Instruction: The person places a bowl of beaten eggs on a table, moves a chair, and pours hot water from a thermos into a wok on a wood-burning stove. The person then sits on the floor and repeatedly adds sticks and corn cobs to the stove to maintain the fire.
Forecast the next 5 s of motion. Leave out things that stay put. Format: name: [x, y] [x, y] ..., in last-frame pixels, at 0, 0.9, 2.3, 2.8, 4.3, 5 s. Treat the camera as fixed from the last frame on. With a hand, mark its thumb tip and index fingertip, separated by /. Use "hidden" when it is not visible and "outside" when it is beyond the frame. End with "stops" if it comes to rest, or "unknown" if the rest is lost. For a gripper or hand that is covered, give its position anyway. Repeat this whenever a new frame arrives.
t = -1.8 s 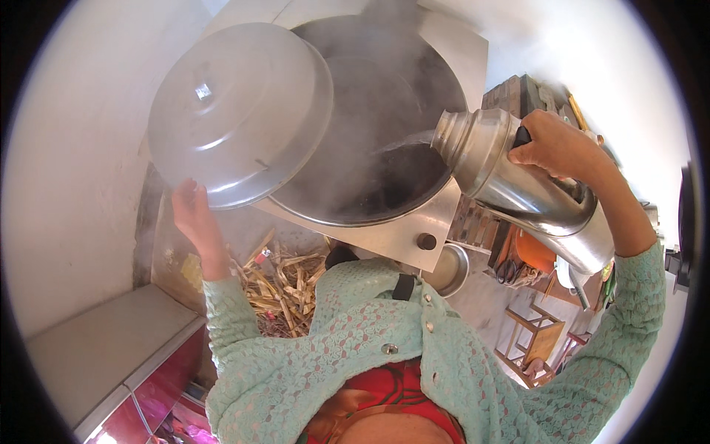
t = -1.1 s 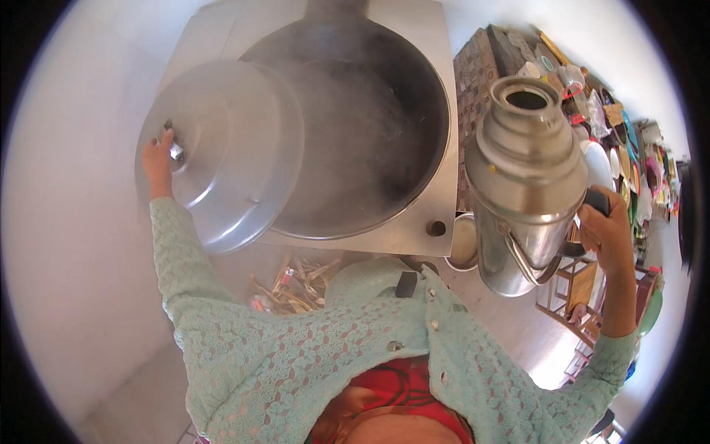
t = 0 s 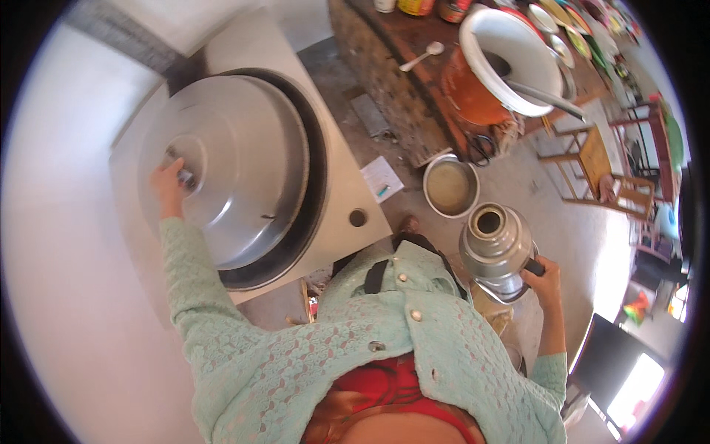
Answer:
large domed metal wok lid: [224, 172] [222, 182] [242, 192] stops
stainless steel thermos: [499, 251] [506, 259] [520, 275] [525, 253] [532, 248] [531, 237]
left hand: [182, 158]/[178, 163] [173, 176]/[169, 178] [391, 235]/[392, 226] [373, 232]/[375, 226] [438, 149]/[423, 149] [433, 133]/[422, 142]
right hand: [524, 273]/[531, 276] [521, 274]/[526, 281] [535, 273]/[537, 278] [536, 254]/[539, 258] [541, 256]/[544, 259] [537, 238]/[541, 244]

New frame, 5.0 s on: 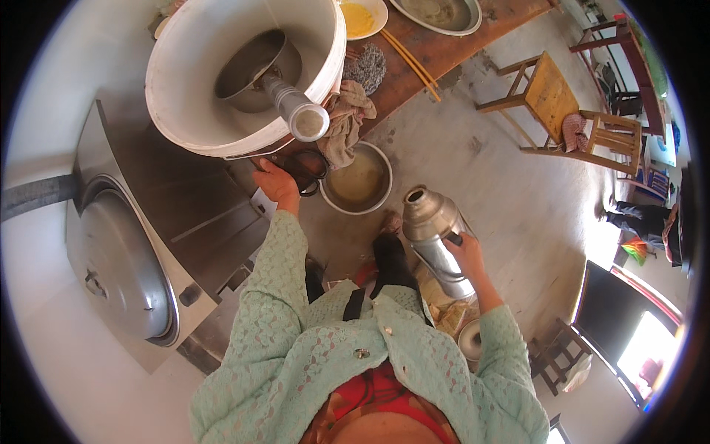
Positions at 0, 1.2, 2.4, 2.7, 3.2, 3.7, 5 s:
stainless steel thermos: [438, 239] [418, 210] [418, 213] [415, 201] [419, 186] [424, 150] [414, 141]
left hand: [262, 159]/[264, 168] [252, 167]/[249, 170] [251, 167]/[248, 171] [251, 165]/[246, 172] [250, 167]/[246, 171] [246, 172]/[245, 171] [246, 170]/[247, 163]
right hand: [445, 242]/[456, 245] [385, 194]/[388, 191] [389, 198]/[391, 197] [404, 205]/[409, 204] [419, 210]/[422, 213] [420, 180]/[423, 182] [408, 171]/[409, 171]

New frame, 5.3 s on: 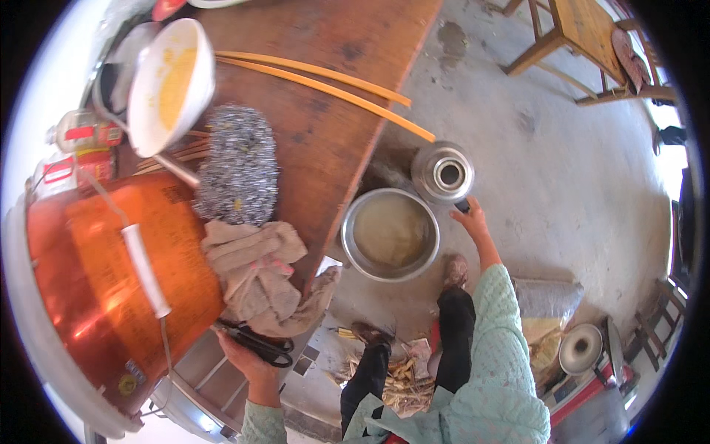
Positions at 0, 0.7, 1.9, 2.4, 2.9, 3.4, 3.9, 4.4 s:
left hand: [219, 332]/[229, 314] [239, 312]/[247, 304] [243, 309]/[250, 304] [245, 305]/[258, 297] [278, 429]/[255, 432] [269, 424]/[251, 426] [263, 427]/[249, 429] [259, 425]/[246, 431]
right hand: [452, 214]/[460, 197] [450, 329]/[452, 322] [465, 377]/[481, 348] [477, 371]/[487, 343] [474, 367]/[483, 341] [473, 376]/[482, 352] [478, 362]/[488, 332] [474, 355]/[478, 323]

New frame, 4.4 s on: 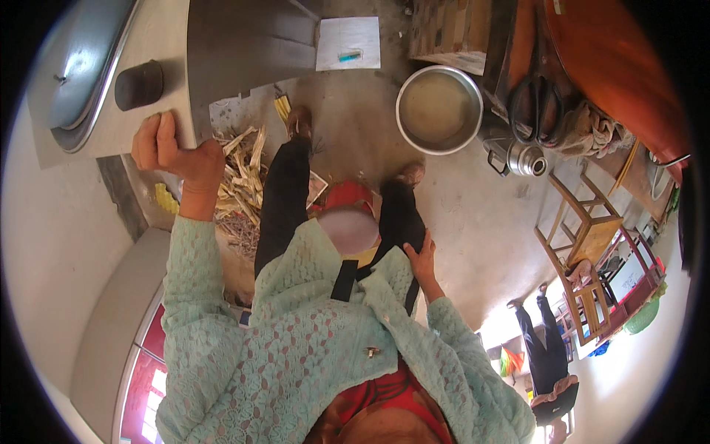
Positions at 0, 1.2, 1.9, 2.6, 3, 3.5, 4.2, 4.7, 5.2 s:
left hand: [191, 119]/[169, 113] [173, 133]/[155, 146] [158, 144]/[131, 156] [157, 129]/[135, 138] [174, 90]/[150, 95] [181, 81]/[154, 95] [183, 72]/[150, 83] [181, 57]/[150, 63] [186, 56]/[150, 64]
right hand: [406, 245]/[429, 228] [427, 226]/[428, 213] [435, 226]/[429, 219] [440, 225]/[434, 216] [436, 225]/[431, 213] [430, 219]/[427, 206] [425, 208]/[425, 194] [420, 197]/[419, 185] [418, 196]/[418, 183]

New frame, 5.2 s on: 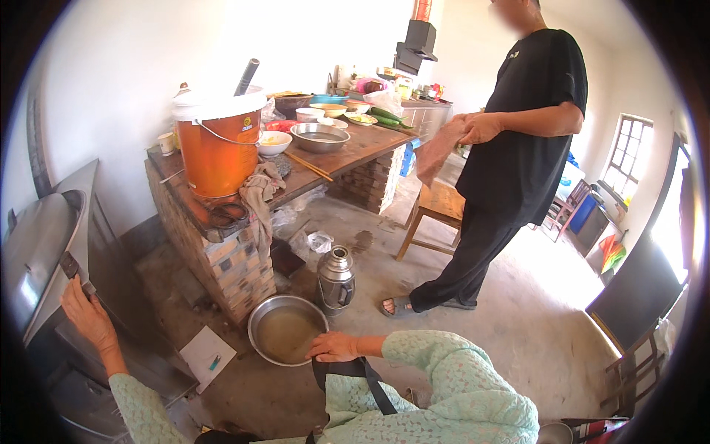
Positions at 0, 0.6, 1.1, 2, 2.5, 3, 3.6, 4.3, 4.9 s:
left hand: [87, 295]/[73, 276] [215, 367]/[198, 352] [261, 382]/[249, 363] [257, 382]/[244, 363] [167, 345]/[150, 331] [106, 375]/[84, 371] [182, 361]/[158, 347] [250, 374]/[231, 350] [228, 363]/[235, 351]
right hand: [320, 360]/[310, 357] [315, 363]/[305, 361] [308, 369]/[300, 366] [308, 368]/[301, 365] [308, 365]/[300, 362] [303, 366]/[297, 364] [303, 367]/[297, 365] [344, 310]/[337, 296] [403, 265]/[400, 277]

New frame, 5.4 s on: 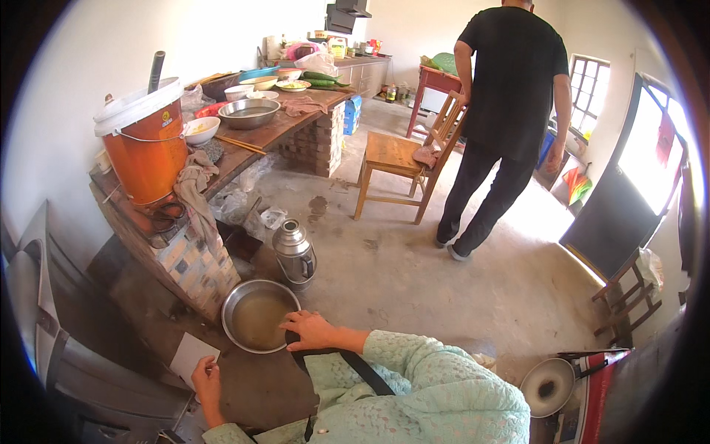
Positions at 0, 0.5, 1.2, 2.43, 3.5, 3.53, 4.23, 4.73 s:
left hand: [215, 369]/[213, 359] [217, 369]/[212, 357] [212, 373]/[204, 359] [209, 378]/[200, 366] [216, 367]/[206, 361] [216, 366]/[207, 361] [224, 357]/[212, 352] [207, 405]/[193, 400]
right hand: [291, 348]/[284, 327] [290, 351]/[283, 333] [286, 353]/[281, 335] [285, 351]/[279, 337] [287, 316]/[283, 314] [287, 315]/[283, 314] [257, 336]/[260, 342] [234, 410]/[206, 389]

